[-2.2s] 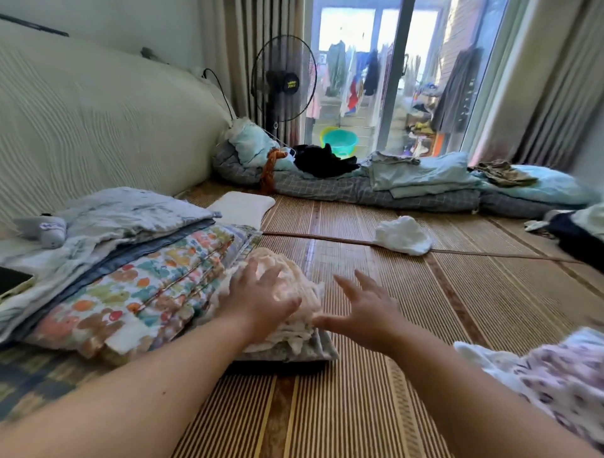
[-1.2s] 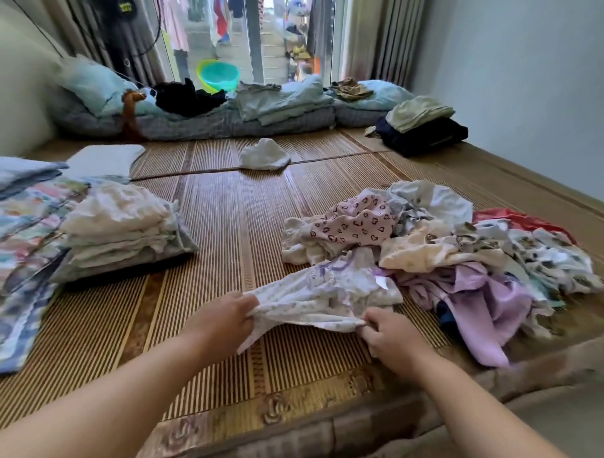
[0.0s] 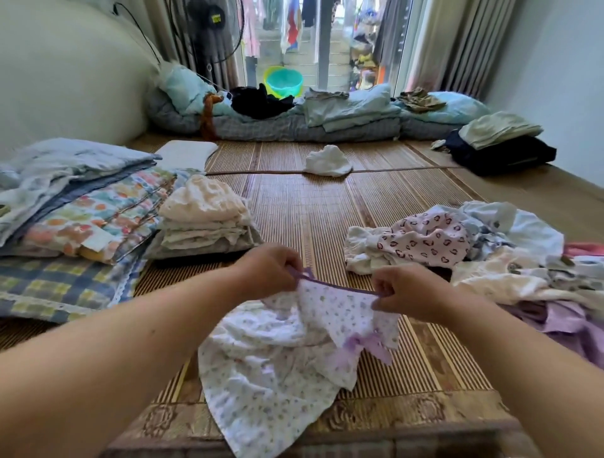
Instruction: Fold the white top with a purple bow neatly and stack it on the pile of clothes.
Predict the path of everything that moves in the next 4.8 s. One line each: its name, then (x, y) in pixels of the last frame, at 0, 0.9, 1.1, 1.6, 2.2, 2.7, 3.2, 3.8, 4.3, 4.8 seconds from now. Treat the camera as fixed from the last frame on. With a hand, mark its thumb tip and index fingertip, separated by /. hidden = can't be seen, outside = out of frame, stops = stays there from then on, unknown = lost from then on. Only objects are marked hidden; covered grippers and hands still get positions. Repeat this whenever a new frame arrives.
white floral top with purple bow: (288, 349) (319, 265) (326, 242) (317, 228) (335, 232) (335, 217) (308, 225) (318, 262) (285, 357) (293, 330)
left hand: (293, 282)/(299, 283) (227, 72)/(220, 75) (197, 20)/(191, 14) outside outside (363, 83)/(380, 26) (318, 79)/(299, 86) (295, 247)/(281, 250) (287, 437)/(266, 443) (280, 314)/(271, 281)
right hand: (372, 304)/(384, 300) (467, 90)/(462, 97) (482, 14)/(459, 18) (498, 6)/(471, 52) outside (432, 8)/outside (376, 52)/(349, 54) (352, 233)/(325, 238) (361, 426)/(325, 431) (344, 291)/(336, 270)

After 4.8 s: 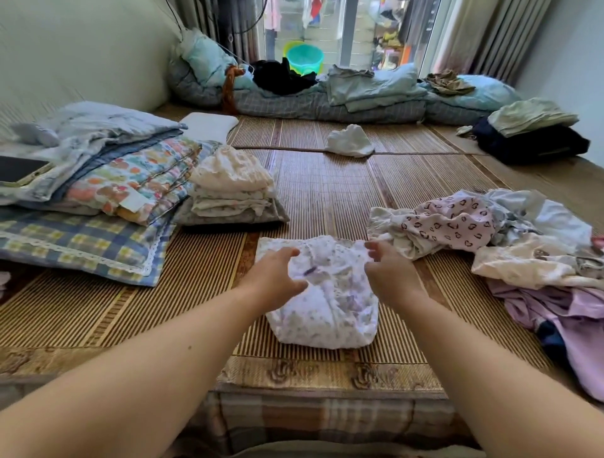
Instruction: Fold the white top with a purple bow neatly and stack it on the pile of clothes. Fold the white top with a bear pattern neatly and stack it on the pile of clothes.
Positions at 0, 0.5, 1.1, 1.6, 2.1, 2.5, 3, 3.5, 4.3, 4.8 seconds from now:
white floral top with purple bow: (323, 295) (316, 288) (324, 305) (326, 314) (275, 192) (243, 183) (249, 191) (232, 171) stops
pink short-sleeved top with navy collar: (562, 326) (562, 326) (562, 326) (562, 326) (562, 326) (562, 326) (562, 326) (562, 326) (562, 326) (485, 297)
left hand: (309, 280)/(300, 250) (293, 327)/(305, 316) (291, 276)/(264, 267) (298, 294)/(284, 299) (227, 164)/(237, 170) (201, 141)/(193, 147) (233, 173)/(216, 153) (336, 231)/(327, 196) (496, 294)/(493, 255) (442, 246)/(413, 221)
right hand: (371, 263)/(363, 243) (349, 327)/(337, 311) (354, 268)/(373, 265) (345, 297)/(350, 303) (294, 160)/(294, 163) (250, 139)/(259, 130) (235, 169)/(253, 154) (332, 230)/(348, 191) (547, 283)/(580, 260) (507, 277)/(521, 269)

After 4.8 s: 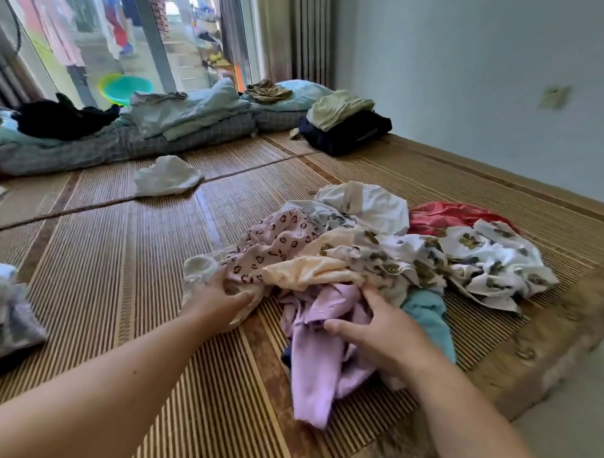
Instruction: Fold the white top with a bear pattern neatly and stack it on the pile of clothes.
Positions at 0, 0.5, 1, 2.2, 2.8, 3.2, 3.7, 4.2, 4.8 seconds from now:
white top with bear pattern: (396, 260) (364, 305) (349, 287) outside outside outside outside outside outside
pink short-sleeved top with navy collar: (323, 345) (246, 304) (236, 309) stops
left hand: (262, 293)/(232, 265) (252, 319)/(236, 275) (324, 280)/(320, 265) unknown
right hand: (324, 322)/(350, 288) (270, 306)/(277, 272) (352, 239)/(338, 235) (10, 271)/outside unknown

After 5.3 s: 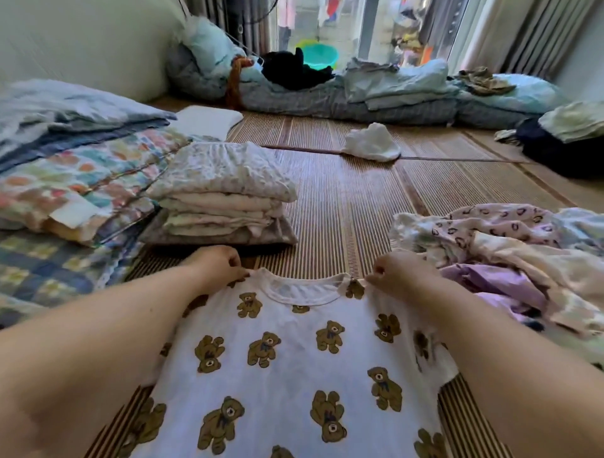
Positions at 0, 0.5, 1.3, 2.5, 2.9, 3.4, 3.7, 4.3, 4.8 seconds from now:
white top with bear pattern: (293, 373) (292, 373) (293, 381) (307, 302) (297, 299) (292, 346) (298, 348) (298, 342) (312, 334)
left hand: (252, 267)/(238, 273) (156, 317)/(155, 309) (237, 297)/(207, 298) (222, 330)/(250, 315) (214, 350)/(241, 349) outside/(277, 444) (142, 437)/(216, 388) (175, 423)/(193, 418) (243, 300)/(253, 304)
right hand: (364, 274)/(375, 280) (430, 307)/(431, 313) (363, 303)/(380, 284) (388, 359)/(384, 361) (354, 326)/(374, 337) (262, 432)/(248, 374) outside outside (381, 310)/(365, 325)

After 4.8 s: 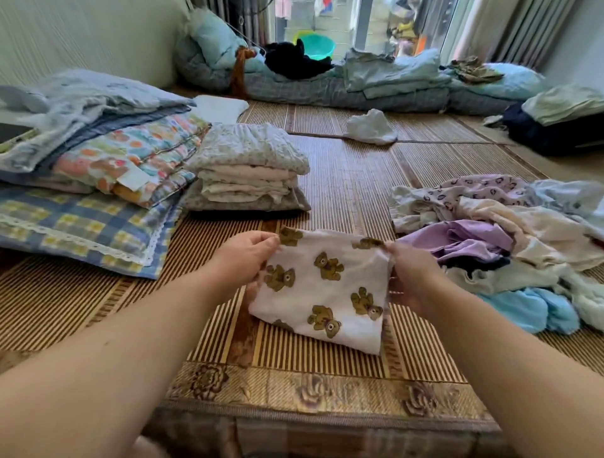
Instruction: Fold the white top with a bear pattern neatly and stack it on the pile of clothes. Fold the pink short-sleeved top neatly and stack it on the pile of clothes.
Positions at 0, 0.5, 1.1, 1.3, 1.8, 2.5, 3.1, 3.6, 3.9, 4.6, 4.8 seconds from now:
white top with bear pattern: (323, 288) (331, 304) (323, 255) (289, 169) (258, 163) (253, 153) stops
pink short-sleeved top with navy collar: (461, 244) (461, 244) (461, 244) (461, 244) (461, 244) (461, 244) (503, 237) (540, 180) (458, 247) (420, 175) (361, 220)
left hand: (279, 238)/(284, 245) (296, 272)/(270, 243) (274, 241)/(289, 198) (234, 149)/(240, 104) (221, 141)/(217, 121) (471, 267)/(479, 231) (474, 236)/(477, 242) (538, 91)/(545, 101) (485, 120)/(478, 125) outside/(370, 0) outside
right hand: (384, 246)/(372, 258) (358, 286)/(364, 278) (354, 254)/(353, 209) (318, 156)/(325, 105) (286, 130)/(285, 99) (457, 260)/(456, 225) (530, 282)/(529, 253) (525, 217)/(560, 166) (447, 162)/(509, 83) outside outside

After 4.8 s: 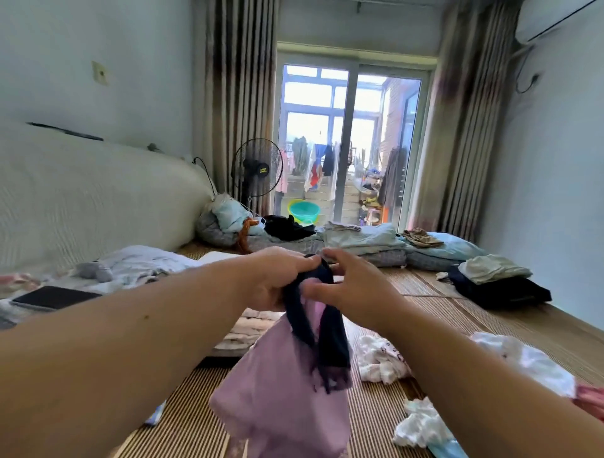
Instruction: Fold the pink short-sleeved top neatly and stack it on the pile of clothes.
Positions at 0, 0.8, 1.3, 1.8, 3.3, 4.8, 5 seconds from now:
pink short-sleeved top with navy collar: (297, 378) (311, 415) (313, 442) (303, 440) (336, 385) (306, 455) outside
left hand: (321, 260)/(328, 276) (257, 361)/(279, 370) (251, 368)/(268, 367) (265, 373)/(253, 378) (247, 301)/(268, 289) (263, 369)/(265, 366) (297, 406)/(296, 400)
right hand: (300, 291)/(310, 252) (344, 342)/(347, 347) (395, 353)/(375, 339) (360, 363)/(359, 364) (415, 289)/(423, 281) (349, 368)/(351, 372) (311, 399)/(315, 407)

